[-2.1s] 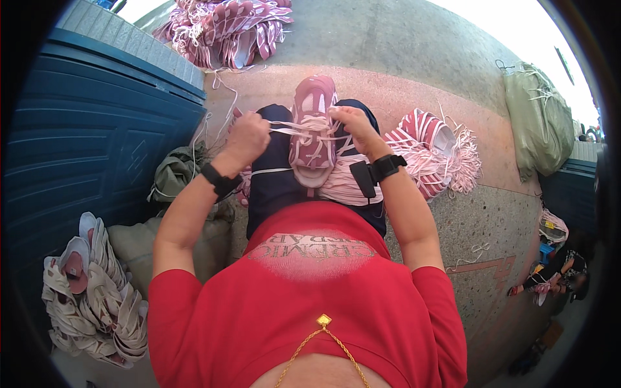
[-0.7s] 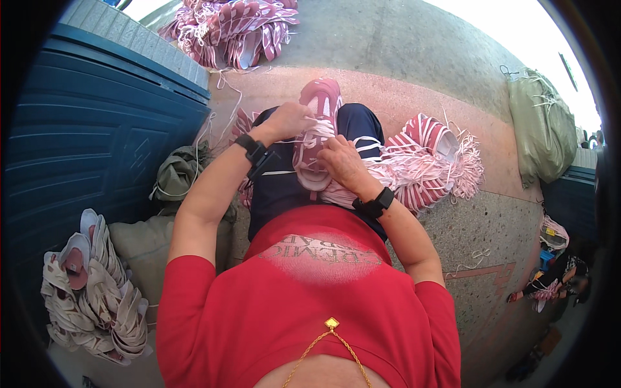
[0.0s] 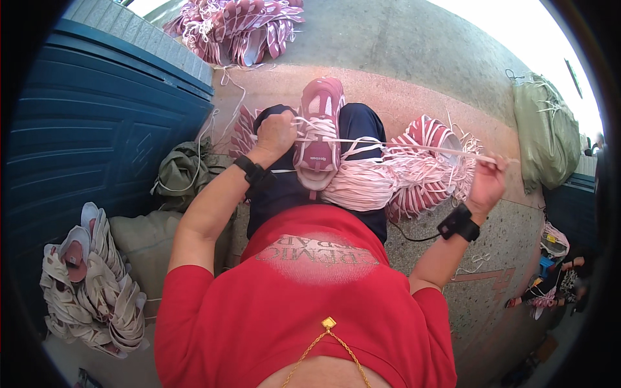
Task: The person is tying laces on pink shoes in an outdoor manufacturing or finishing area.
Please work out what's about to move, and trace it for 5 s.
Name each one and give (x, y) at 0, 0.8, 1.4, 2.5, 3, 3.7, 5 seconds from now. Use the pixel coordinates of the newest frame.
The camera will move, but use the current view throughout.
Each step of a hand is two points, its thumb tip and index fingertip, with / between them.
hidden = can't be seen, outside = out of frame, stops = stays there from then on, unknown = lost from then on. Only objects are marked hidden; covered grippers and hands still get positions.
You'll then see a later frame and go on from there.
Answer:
pale pink shoelace: (398, 145) (246, 133) (319, 138) (330, 138) (330, 138) (333, 139) (317, 135)
left hand: (292, 121)/(289, 121) (183, 79)/(178, 91) (294, 140)/(295, 144) (298, 141)/(295, 141) (300, 142)/(297, 138) (338, 124)/(338, 114) (304, 133)/(309, 119)
right hand: (503, 162)/(503, 167) (478, 163)/(475, 159) (343, 144)/(343, 143) (331, 149)/(343, 148) (338, 149)/(337, 145) (336, 149)/(345, 150) (319, 156)/(320, 153)

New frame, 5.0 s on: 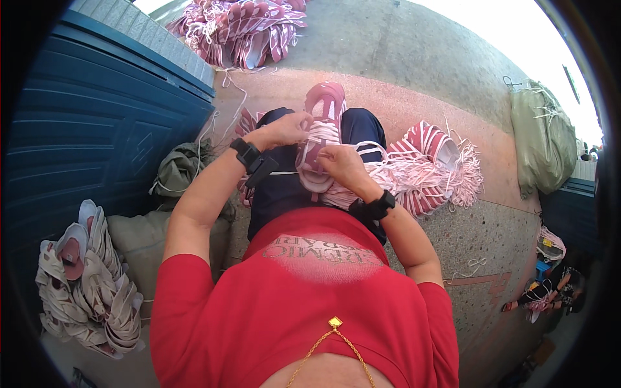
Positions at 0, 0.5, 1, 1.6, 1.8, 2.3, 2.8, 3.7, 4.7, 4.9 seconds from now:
pale pink shoelace: (319, 139) (310, 134) (314, 136) (338, 137) (273, 124) (321, 143) (319, 140) (319, 141) (361, 143) (368, 147)
left hand: (306, 136)/(311, 123) (301, 130)/(302, 123) (302, 124)/(303, 123) (220, 54)/(224, 61) (191, 67)/(196, 75) (301, 145)/(303, 151) (291, 145)/(288, 148) (303, 158)/(297, 154) (343, 143)/(341, 139) (321, 123)/(318, 122)
right hand: (321, 159)/(322, 156) (308, 158)/(313, 149) (370, 117)/(382, 137) (510, 99)/(505, 101) (405, 128)/(397, 130) (343, 153)/(342, 153) (337, 150)/(342, 147) (338, 158)/(345, 157) (394, 129)/(398, 120) (439, 98)/(428, 93)

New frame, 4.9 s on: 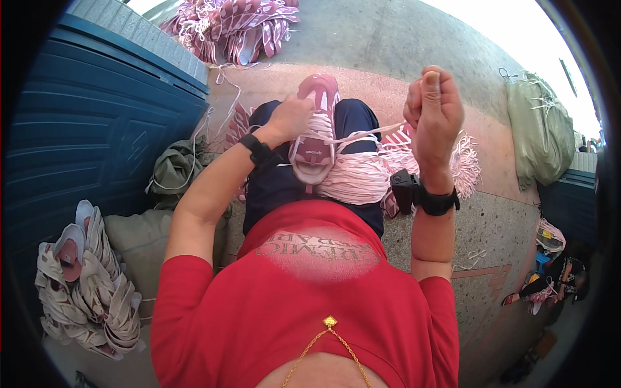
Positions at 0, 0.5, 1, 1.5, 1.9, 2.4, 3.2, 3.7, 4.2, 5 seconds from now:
stack of laced pink shoe uppers: (314, 130) (315, 126) (315, 129) (314, 129) (314, 129) (314, 130) (316, 127) (317, 125) (327, 129) (328, 118)
pale pink shoelace: (361, 135) (297, 131) (359, 103) (324, 127) (314, 135) stops
stack of unlaced pink shoe uppers: (239, 126) (239, 126) (239, 126) (239, 126) (239, 126) (239, 126) (239, 126) (239, 126) (239, 126) (267, 131)
left hand: (313, 115)/(311, 114) (284, 127)/(290, 113) (296, 123)/(300, 115) (244, 62)/(253, 67) (274, 121)/(279, 125) (283, 146)/(283, 145) (298, 151)/(292, 146) (309, 141)/(307, 138) (231, 96)/(231, 96) (251, 116)/(244, 124)
right hand: (430, 79)/(418, 75) (302, 149)/(307, 146) (413, 82)/(418, 103) (440, 74)/(432, 77) (343, 149)/(338, 148) (338, 146)/(338, 144) (328, 154)/(331, 148) (325, 145)/(325, 138) (379, 108)/(386, 99) (361, 120)/(372, 101)

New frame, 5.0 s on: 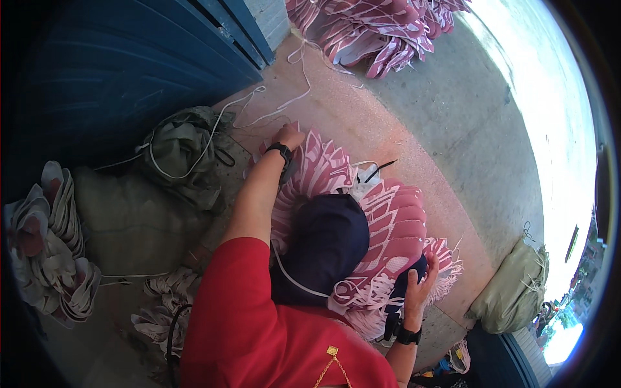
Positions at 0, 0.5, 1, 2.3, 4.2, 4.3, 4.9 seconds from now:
stack of laced pink shoe uppers: (388, 247) (381, 244) (469, 172) (380, 12) stops
stack of unlaced pink shoe uppers: (312, 173) (288, 180) (217, 238) (274, 157) stops
single pink shoe upper: hidden hidden hidden (343, 118) (407, 276) (408, 275) (396, 252)
left hand: (304, 136)/(289, 132) (255, 147)/(256, 138) (105, 49)/outside (302, 159)/(296, 145) (366, 269)/(358, 242) (373, 270)/(368, 240) (358, 239)/(355, 232)
right hand: (410, 270)/(431, 256) (400, 245)/(427, 226) (546, 243)/(570, 224) (335, 133)/(336, 140) (433, 259)/(422, 248) (433, 258)/(421, 247) (387, 257)/(394, 255)

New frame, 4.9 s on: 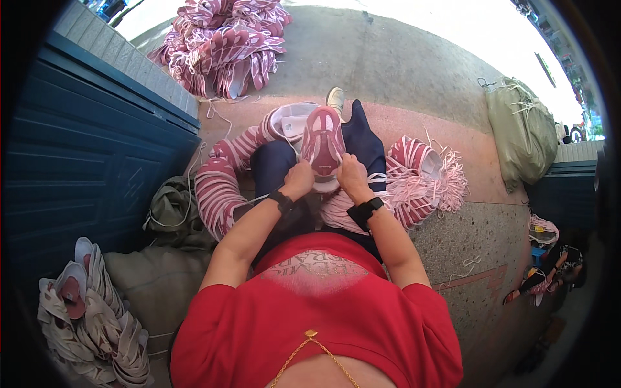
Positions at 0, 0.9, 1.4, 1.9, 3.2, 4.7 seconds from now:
stack of unlaced pink shoe uppers: (228, 163) (228, 163) (224, 176) (224, 178) (239, 171) (229, 145)
left hand: (306, 170)/(303, 169) (224, 253)/(217, 249) (223, 245)/(241, 242) (207, 237)/(234, 229) (248, 245)/(248, 242) (209, 165)/(208, 159)
right hand: (339, 165)/(343, 161) (272, 210)/(267, 208) (262, 224)/(254, 221) (246, 219)/(236, 193) (233, 145)/(230, 142) (237, 161)/(241, 151)

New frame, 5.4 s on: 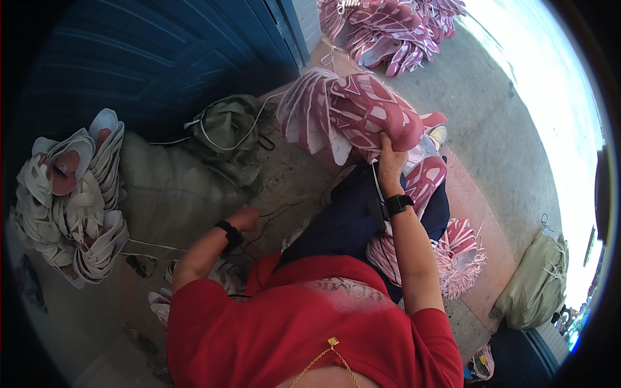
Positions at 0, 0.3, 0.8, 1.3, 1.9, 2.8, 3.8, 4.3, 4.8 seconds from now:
stack of unlaced pink shoe uppers: (349, 114) (353, 116) (364, 117) (357, 119) (329, 138) (323, 161) (351, 153) stops
pale pink shoelace: hidden hidden hidden hidden hidden hidden (418, 238) (452, 266) (398, 226)
left hand: (255, 225)/(259, 214) (293, 145)/(279, 125) (298, 99)/(284, 90) (311, 87)/(309, 83) (254, 158)/(259, 155) (280, 163)/(275, 146) (415, 236)/(419, 229) (433, 248)/(424, 250) (400, 225)/(395, 229)
right hand: (383, 136)/(387, 130) (388, 140)/(392, 135) (404, 143)/(406, 140) (373, 141)/(376, 138) (330, 146)/(336, 137) (336, 191)/(337, 180) (428, 245)/(430, 242) (475, 296)/(478, 295) (398, 227)/(387, 229)

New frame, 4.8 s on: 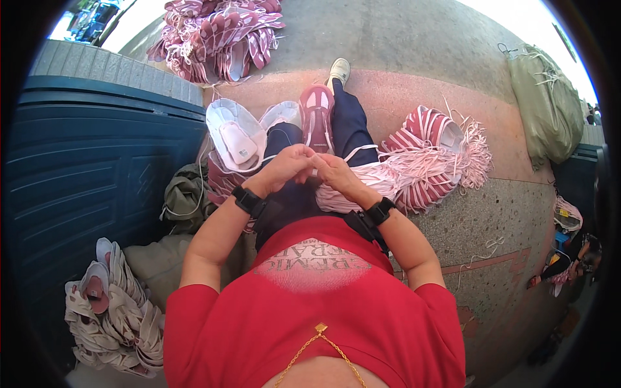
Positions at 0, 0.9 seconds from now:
pale pink shoelace: (314, 161) (318, 140)
left hand: (313, 158)/(315, 166) (307, 143)/(301, 146)
right hand: (312, 162)/(311, 172) (330, 134)/(338, 142)

